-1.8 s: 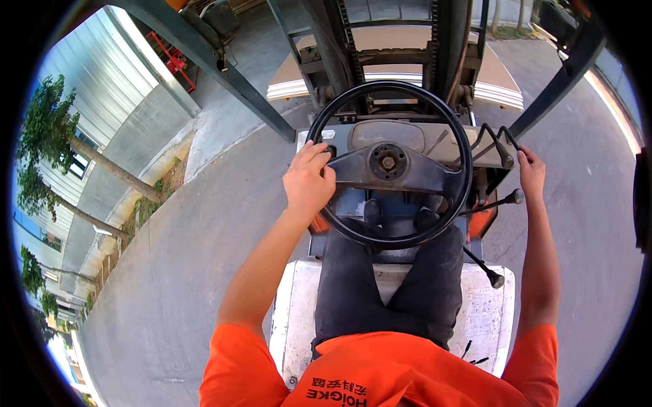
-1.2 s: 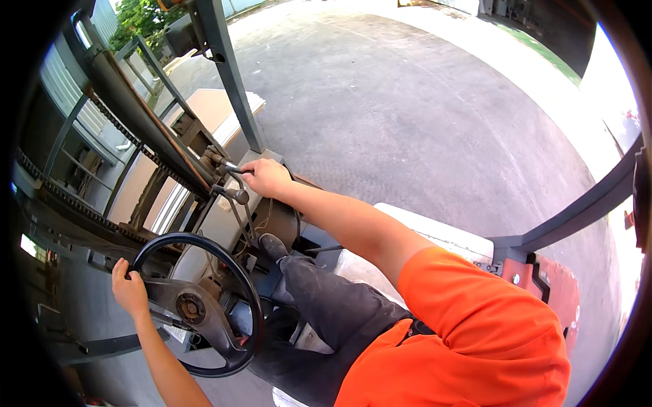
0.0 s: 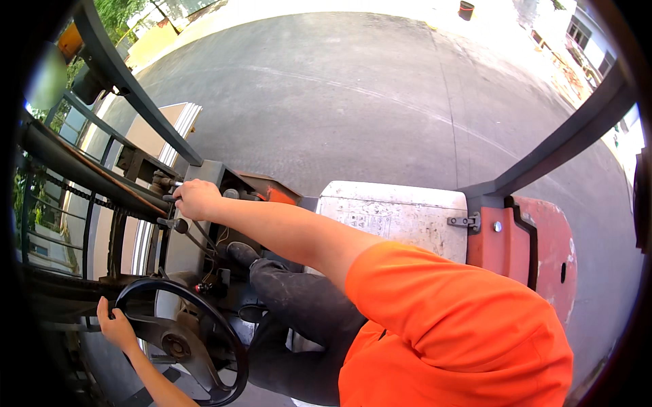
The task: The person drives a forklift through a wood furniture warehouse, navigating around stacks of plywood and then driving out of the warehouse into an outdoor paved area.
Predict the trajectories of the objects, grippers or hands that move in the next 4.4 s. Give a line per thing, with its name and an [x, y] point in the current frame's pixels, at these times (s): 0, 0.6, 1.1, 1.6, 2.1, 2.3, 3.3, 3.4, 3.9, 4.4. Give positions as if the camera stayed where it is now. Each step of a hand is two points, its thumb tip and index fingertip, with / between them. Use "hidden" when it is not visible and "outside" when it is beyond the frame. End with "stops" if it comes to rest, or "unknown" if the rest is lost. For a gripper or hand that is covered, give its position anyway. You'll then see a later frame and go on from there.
black steering wheel: [178, 344] [176, 340] [178, 343] [177, 344] [177, 355] [173, 361] [202, 369] [200, 369] [196, 356] [198, 356]
outer hydraulic control lever: [173, 197] [175, 190] [178, 193] [177, 192] [177, 201] [176, 200] [181, 197] [181, 193] [184, 206] [188, 196]
left hand: [113, 313]/[104, 299] [195, 292]/[194, 280] [171, 281]/[167, 268] [187, 286]/[183, 274] [194, 302]/[190, 291] [190, 314]/[187, 302] [233, 328]/[233, 323] [248, 346]/[247, 340] outside [240, 400]/[239, 398]
right hand: [179, 204]/[177, 199] [184, 194]/[182, 188] [184, 197]/[182, 191] [185, 199]/[184, 191] [178, 212]/[177, 202] [177, 219]/[176, 208] [191, 204]/[188, 196] [194, 200]/[190, 193] [190, 222]/[185, 213] [199, 201]/[197, 192]

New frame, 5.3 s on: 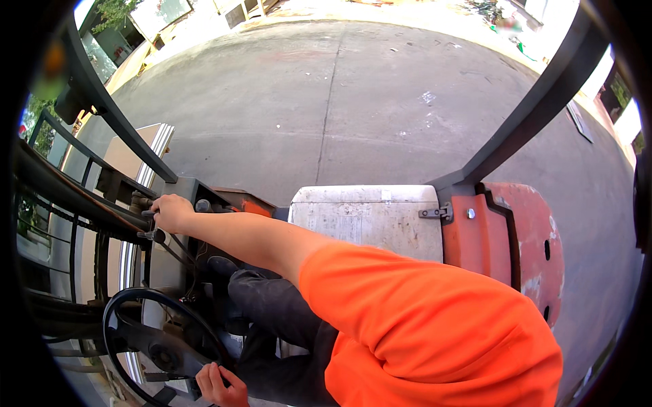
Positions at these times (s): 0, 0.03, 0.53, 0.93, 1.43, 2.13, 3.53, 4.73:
black steering wheel: [165, 352] [164, 355] [166, 354] [171, 350] [166, 354] [164, 359] [169, 351] outside
inner hydraulic control lever: [151, 235] [151, 235] [151, 235] [151, 235] [150, 237] [149, 239] [158, 235] [226, 331]
left hand: [218, 369]/[214, 368] [219, 364]/[215, 362] [120, 290]/[111, 282] [105, 340]/[99, 334] [100, 339]/[95, 335] [97, 337]/[94, 334] [106, 309]/[102, 303] outside
right hand: [158, 218]/[155, 214] [158, 220]/[154, 215] [165, 213]/[162, 206] [167, 210]/[165, 204] [146, 239]/[144, 229] [163, 254]/[158, 248] [176, 242]/[165, 235] [248, 337]/[216, 330]

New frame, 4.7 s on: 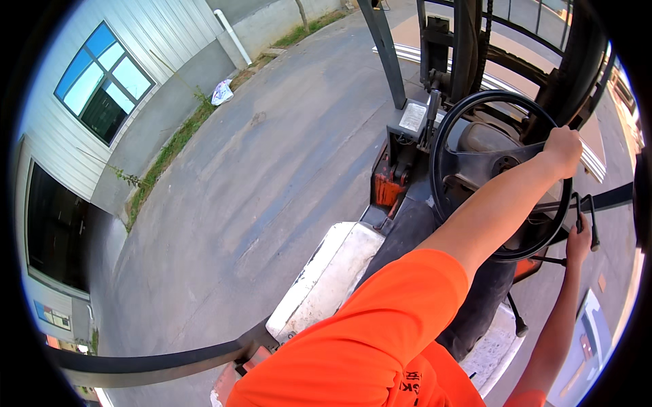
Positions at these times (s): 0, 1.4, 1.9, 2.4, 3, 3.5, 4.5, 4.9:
black steering wheel: [504, 171] [231, 397] [232, 383] [246, 375] [256, 373] [255, 383] outside outside
inner hydraulic control lever: [579, 216] hidden hidden outside outside outside outside outside
left hand: [567, 163]/[567, 154] outside/[143, 404] [140, 402]/[133, 390] [165, 386]/[164, 371] [192, 372]/[199, 358] [176, 363]/[178, 349] outside outside/[185, 404]
right hand: [577, 227]/[581, 212] outside outside outside outside outside outside outside

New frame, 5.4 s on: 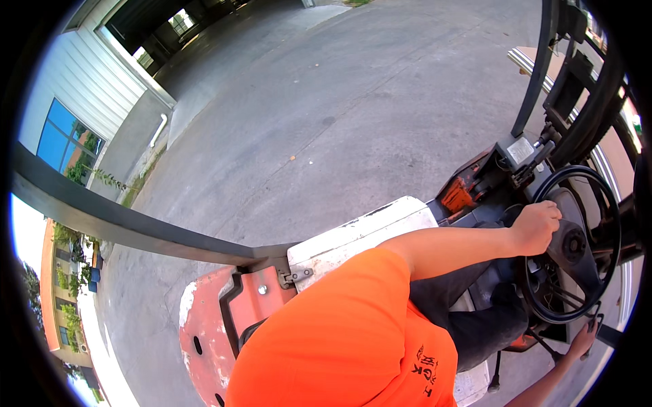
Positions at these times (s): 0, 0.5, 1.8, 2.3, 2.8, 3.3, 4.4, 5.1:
black steering wheel: [570, 244] [555, 180] [555, 127] [551, 131] [559, 143] [564, 141] [548, 119] [549, 115]
inner hydraulic control lever: hidden hidden [624, 214] [624, 214] [624, 214] [624, 214] [606, 187] [607, 179]
long black gear lever: [496, 372] [496, 372] [488, 336] [514, 316] [524, 329] [520, 336] [526, 307] [526, 307]
left hand: [548, 235]/[551, 232] [520, 206]/[525, 202] [515, 103]/[522, 105] [599, 121]/[604, 123] [542, 87]/[548, 89] [516, 153]/[522, 156] [568, 166]/[576, 172] [531, 82]/[535, 84]
right hand: [588, 324]/[596, 318] [589, 316]/[598, 311] [526, 316]/[518, 323] [551, 292]/[548, 296] [556, 301]/[550, 310] [552, 316]/[548, 323] [599, 216]/[607, 226] [604, 205]/[609, 215]

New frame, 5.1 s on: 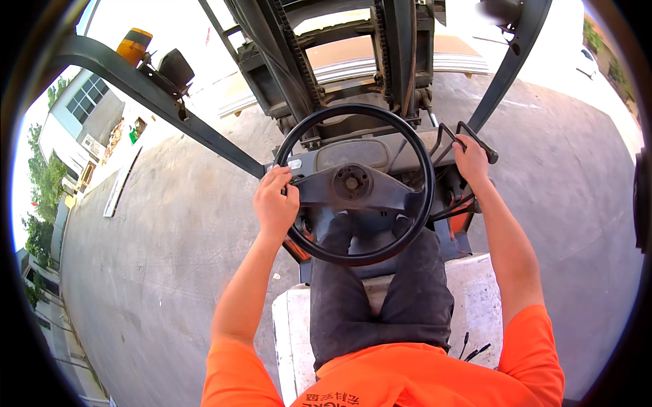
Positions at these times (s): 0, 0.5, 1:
black steering wheel: [352, 183] [344, 179] [335, 181]
inner hydraulic control lever: [454, 138] [445, 136] [440, 139]
left hand: [287, 183]/[290, 176] [424, 154]/[426, 148] [340, 104]/[341, 95]

